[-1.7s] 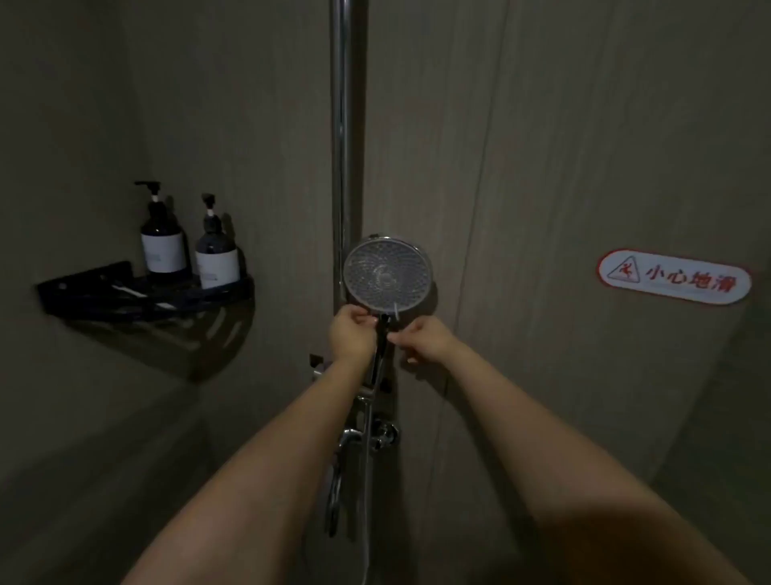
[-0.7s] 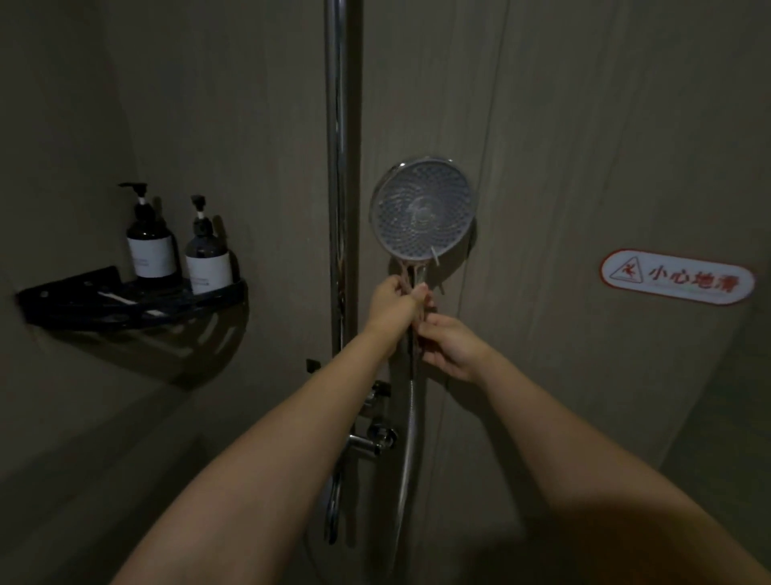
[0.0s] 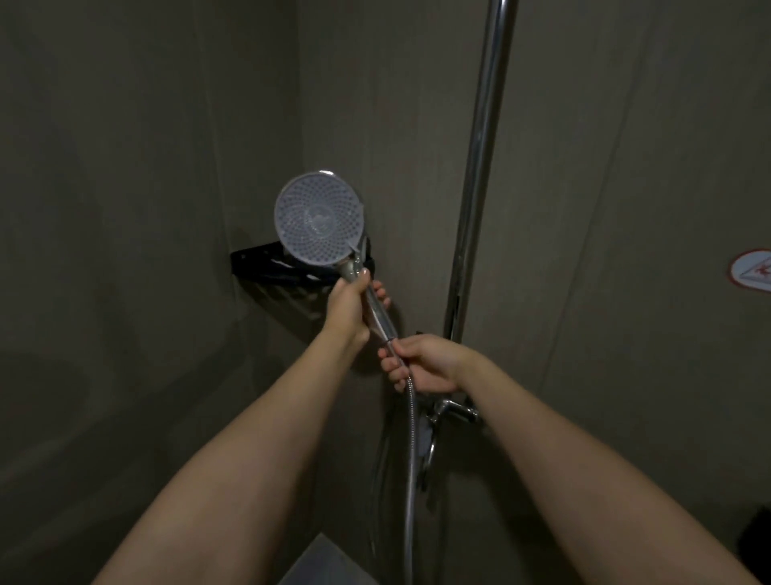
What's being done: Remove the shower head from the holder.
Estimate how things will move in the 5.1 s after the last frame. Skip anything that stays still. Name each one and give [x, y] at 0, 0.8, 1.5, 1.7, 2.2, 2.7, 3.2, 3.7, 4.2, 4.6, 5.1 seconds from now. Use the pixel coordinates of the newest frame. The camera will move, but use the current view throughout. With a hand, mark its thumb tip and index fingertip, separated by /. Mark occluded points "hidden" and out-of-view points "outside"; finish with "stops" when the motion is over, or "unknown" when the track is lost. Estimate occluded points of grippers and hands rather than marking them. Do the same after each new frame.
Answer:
round chrome shower head: [323, 224] [281, 224] [280, 221] [281, 219] [281, 226] [298, 222] [297, 223] [311, 221] [313, 220] [317, 221] [324, 222]
flexible metal shower hose: [411, 476] [395, 470] [381, 453] [377, 457] [400, 460] [392, 463] [398, 464] [408, 467] [401, 467] [412, 468] [411, 470]
left hand: [367, 275]/[370, 273] [335, 272]/[337, 272] [335, 265]/[336, 264] [333, 266]/[334, 265] [332, 272]/[335, 270] [346, 270]/[347, 265] [346, 270]/[350, 267] [356, 270]/[359, 268] [358, 270]/[360, 266] [361, 272]/[365, 269] [367, 272]/[370, 271]
right hand: [383, 346]/[379, 354] [363, 336]/[361, 351] [365, 327]/[361, 342] [360, 336]/[355, 345] [365, 338]/[360, 349] [365, 335]/[363, 345] [376, 330]/[369, 336] [381, 339]/[371, 345] [385, 339]/[377, 342] [387, 342]/[384, 344] [393, 346]/[383, 345]

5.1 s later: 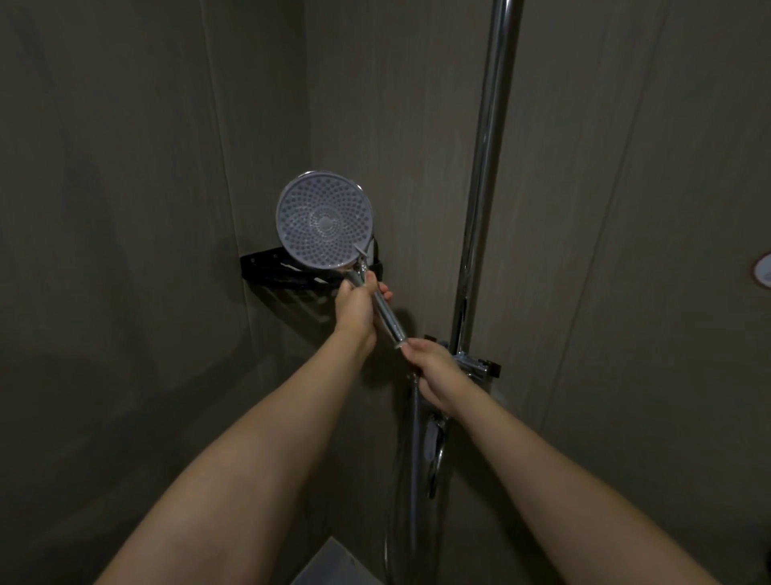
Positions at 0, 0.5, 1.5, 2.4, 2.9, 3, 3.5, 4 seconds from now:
round chrome shower head: [328, 226] [331, 226] [334, 218] [380, 234] [374, 238] [378, 241] [384, 249] [353, 234]
flexible metal shower hose: [414, 476] [413, 478] [428, 485] [476, 481] [490, 467] [488, 463] [465, 469] [460, 479]
left hand: [372, 275]/[374, 274] [372, 276]/[375, 273] [375, 270]/[375, 268] [380, 288]/[381, 293] [395, 291]/[395, 288] [396, 292]/[395, 290] [401, 299]/[402, 298] [372, 285]/[374, 287]
right hand: [398, 349]/[388, 348] [400, 348]/[389, 348] [413, 371]/[407, 377] [491, 369]/[485, 367] [487, 360]/[494, 347] [486, 356]/[493, 344] [482, 362]/[482, 366] [414, 317]/[409, 321]

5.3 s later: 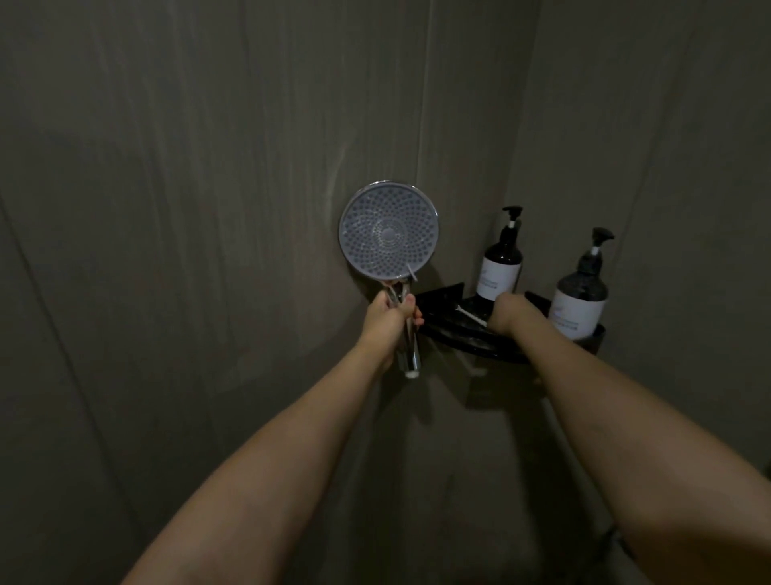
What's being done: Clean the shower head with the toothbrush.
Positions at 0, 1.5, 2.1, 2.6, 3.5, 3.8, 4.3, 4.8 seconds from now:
round chrome shower head: [389, 238] [577, 460] [574, 439] [577, 433] [568, 440] [561, 441] [566, 438] [535, 429]
white toothbrush: [478, 320] [724, 410] [643, 455] [595, 482] [607, 492] [596, 496] [676, 448] [651, 487]
left hand: [408, 297]/[412, 297] [554, 564]/[551, 563] [550, 539]/[547, 545] [543, 528]/[550, 543] [533, 538]/[537, 553] [525, 539]/[529, 552] [528, 536]/[531, 548] [502, 527]/[506, 541]
right hand: [492, 325]/[501, 325] [716, 417]/[691, 442] [652, 453]/[628, 457] [625, 472]/[605, 477] [634, 489]/[607, 489] [629, 497]/[601, 490] [676, 471]/[644, 469] [669, 489]/[644, 489]

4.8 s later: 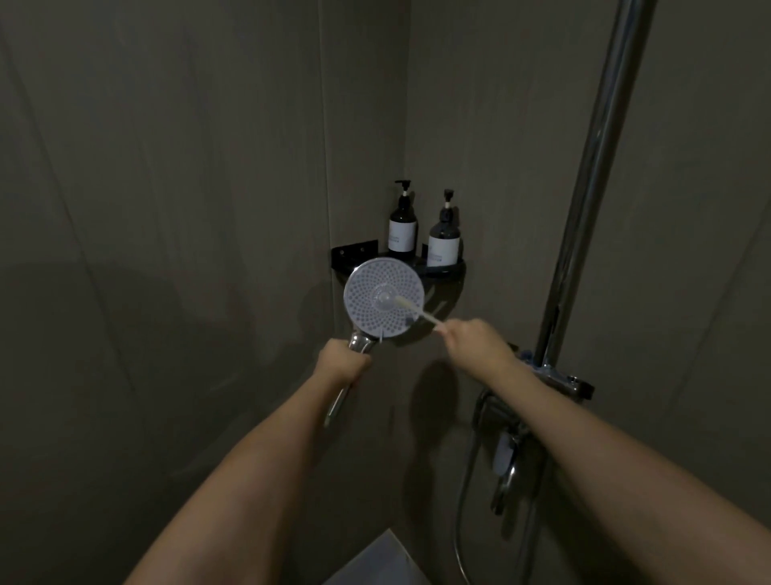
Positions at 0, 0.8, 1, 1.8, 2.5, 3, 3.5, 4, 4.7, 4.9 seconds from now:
white toothbrush: [428, 316] [465, 297] [438, 314] [487, 296] [406, 332] [430, 280] [390, 344] [406, 298] [392, 288] [381, 320]
right hand: [441, 319]/[441, 330] [464, 307]/[455, 332] [446, 323]/[447, 349] [488, 309]/[488, 322] [416, 332]/[425, 355] [432, 291]/[428, 319] [402, 336]/[408, 355] [414, 298]/[416, 324] [398, 297]/[400, 320] [391, 315]/[396, 340]

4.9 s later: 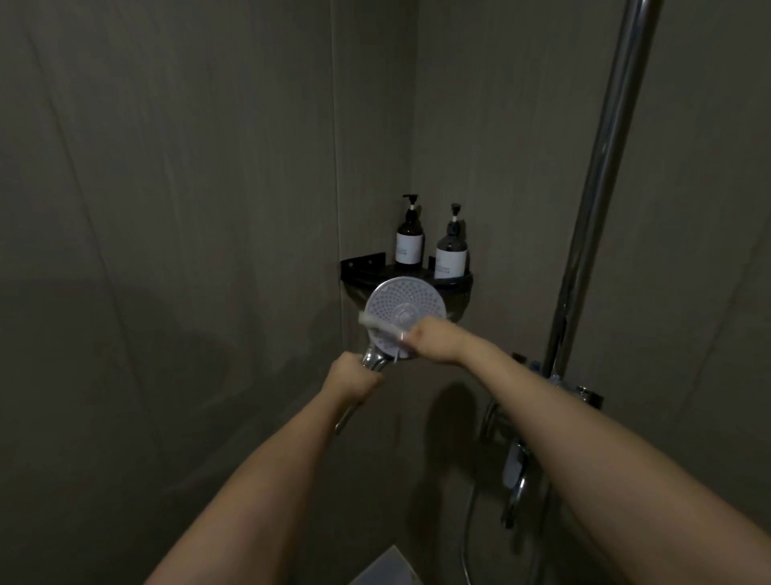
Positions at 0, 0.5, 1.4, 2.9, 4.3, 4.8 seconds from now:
round chrome shower head: [402, 320] [393, 290] [395, 264] [374, 254] [418, 298] [436, 319]
white toothbrush: [394, 330] [427, 320] [434, 301] [433, 373] [460, 276] [480, 356]
left hand: [377, 379]/[373, 383] [364, 312]/[388, 350] [363, 294]/[411, 326] [364, 288]/[401, 317] [392, 318]/[408, 358] [454, 369]/[451, 376]
right hand: [404, 325]/[409, 350] [435, 323]/[447, 356] [437, 306]/[450, 337] [444, 362]/[456, 366] [476, 284]/[462, 286] [471, 363]/[464, 360]

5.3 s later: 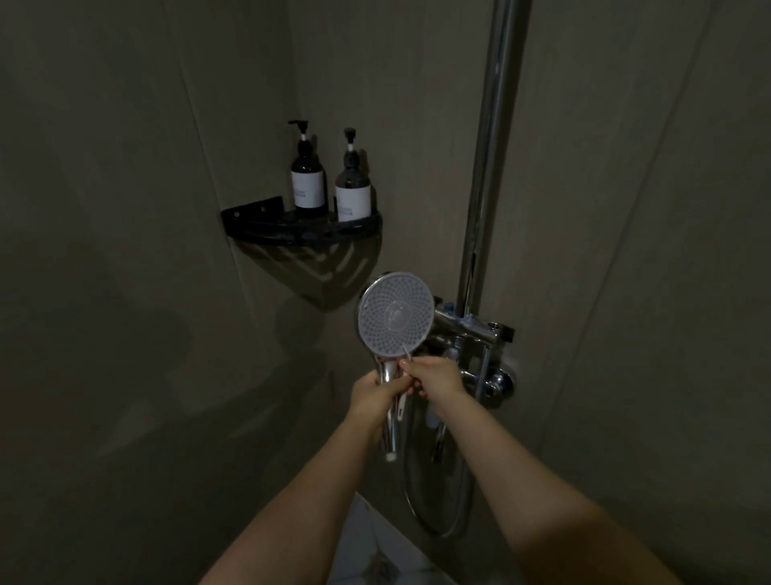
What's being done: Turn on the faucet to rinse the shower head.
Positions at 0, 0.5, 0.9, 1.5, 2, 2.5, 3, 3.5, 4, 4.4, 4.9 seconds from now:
round chrome shower head: [395, 320] [383, 336] [373, 335] [379, 326] [387, 325] [381, 324] [363, 320] [367, 328] [365, 340] [367, 373] [360, 376]
white toothbrush: [404, 396] [407, 386] [402, 377] [404, 368] [409, 367] [404, 364] [388, 360] [389, 370] [385, 384] [379, 422] [372, 426]
left hand: [410, 383]/[410, 375] [412, 395]/[408, 387] [402, 393]/[398, 386] [403, 385]/[397, 375] [409, 382]/[403, 374] [403, 380]/[398, 371] [388, 374]/[384, 366] [387, 385]/[383, 376] [385, 397]/[381, 388] [380, 431]/[377, 420] [372, 438]/[369, 427]
right hand: [402, 366]/[400, 367] [454, 358]/[448, 367] [449, 356]/[438, 360] [445, 359]/[441, 349] [444, 356]/[442, 353] [441, 344]/[430, 348] [445, 349]/[436, 355] [435, 350]/[442, 365] [439, 354]/[447, 370] [423, 405]/[441, 408] [430, 405]/[438, 416]

